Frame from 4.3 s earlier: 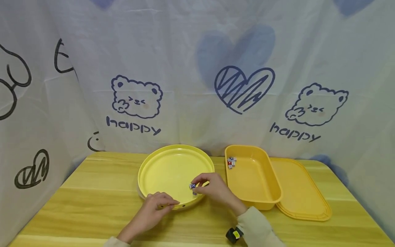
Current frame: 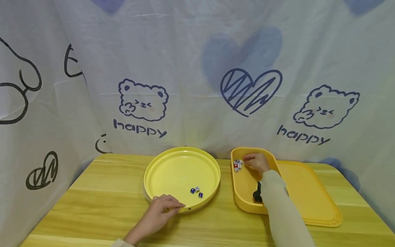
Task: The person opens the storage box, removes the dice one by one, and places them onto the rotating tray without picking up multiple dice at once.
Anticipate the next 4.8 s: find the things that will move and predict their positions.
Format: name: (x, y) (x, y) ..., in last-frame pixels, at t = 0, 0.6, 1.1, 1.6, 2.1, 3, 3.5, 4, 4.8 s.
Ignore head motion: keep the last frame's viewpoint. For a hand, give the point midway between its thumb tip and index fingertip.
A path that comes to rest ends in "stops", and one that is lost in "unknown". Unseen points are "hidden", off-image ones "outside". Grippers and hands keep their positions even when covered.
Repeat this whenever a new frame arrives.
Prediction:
white die: (240, 165) (240, 163) (246, 159) (247, 149) (246, 141) (231, 157) (218, 171) (204, 183) (195, 192)
right hand: (240, 159) (236, 161) (242, 158) (244, 148) (243, 141) (228, 156) (215, 169) (203, 181) (193, 190)

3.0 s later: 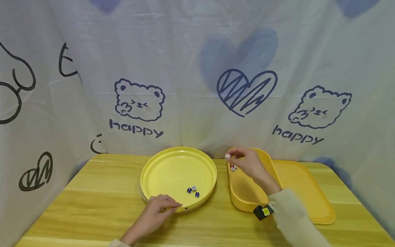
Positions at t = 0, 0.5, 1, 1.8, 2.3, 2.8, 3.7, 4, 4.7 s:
white die: (227, 156) (214, 170) (201, 183) (192, 192) (191, 193) (191, 194) (190, 201) stops
right hand: (224, 156) (211, 169) (199, 181) (190, 190) (189, 191) (189, 191) (191, 189) (192, 186) (220, 142)

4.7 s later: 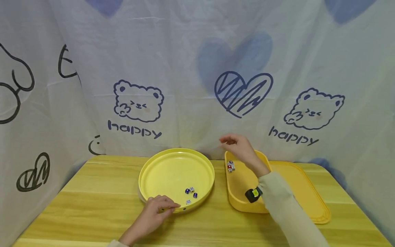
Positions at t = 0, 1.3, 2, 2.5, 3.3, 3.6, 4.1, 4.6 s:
white die: (233, 167) (233, 167) (234, 167) (233, 166) (234, 157) (232, 152) (228, 150) (223, 158)
right hand: (218, 143) (230, 161) (231, 166) (230, 166) (229, 157) (228, 152) (225, 150) (220, 157)

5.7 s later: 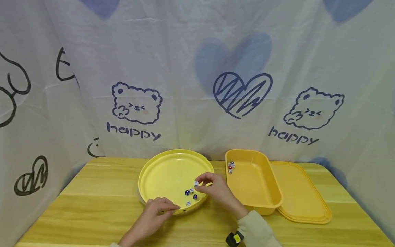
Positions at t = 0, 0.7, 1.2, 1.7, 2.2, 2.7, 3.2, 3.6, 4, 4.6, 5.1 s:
white die: (196, 183) (194, 190) (193, 190) (196, 199) stops
right hand: (194, 181) (192, 187) (192, 188) (192, 186) (195, 183) (204, 167) (227, 140) (228, 149) (232, 158) (232, 164) (231, 166)

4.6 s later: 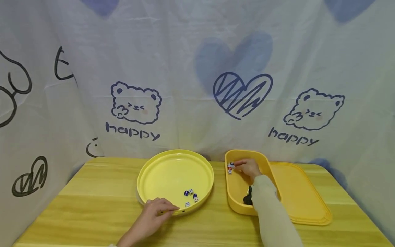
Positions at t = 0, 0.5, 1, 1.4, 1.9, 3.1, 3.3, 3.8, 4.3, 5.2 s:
white die: (232, 166) (232, 167) (232, 166) (232, 164) (233, 151) (216, 154) (212, 161) (200, 177) (189, 190) (187, 196)
right hand: (231, 164) (230, 166) (230, 166) (231, 163) (230, 150) (214, 153) (210, 160) (198, 175) (188, 188) (186, 194)

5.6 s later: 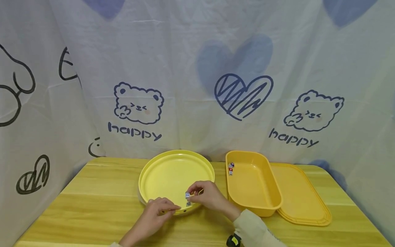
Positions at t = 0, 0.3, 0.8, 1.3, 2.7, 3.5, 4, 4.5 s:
dark blue die: (232, 165) (232, 165) (232, 165) (232, 165) (232, 165) (231, 165) (233, 162) (232, 157)
right hand: (187, 193) (187, 192) (189, 187) (190, 173) (233, 160) (230, 164) (230, 162) (229, 157)

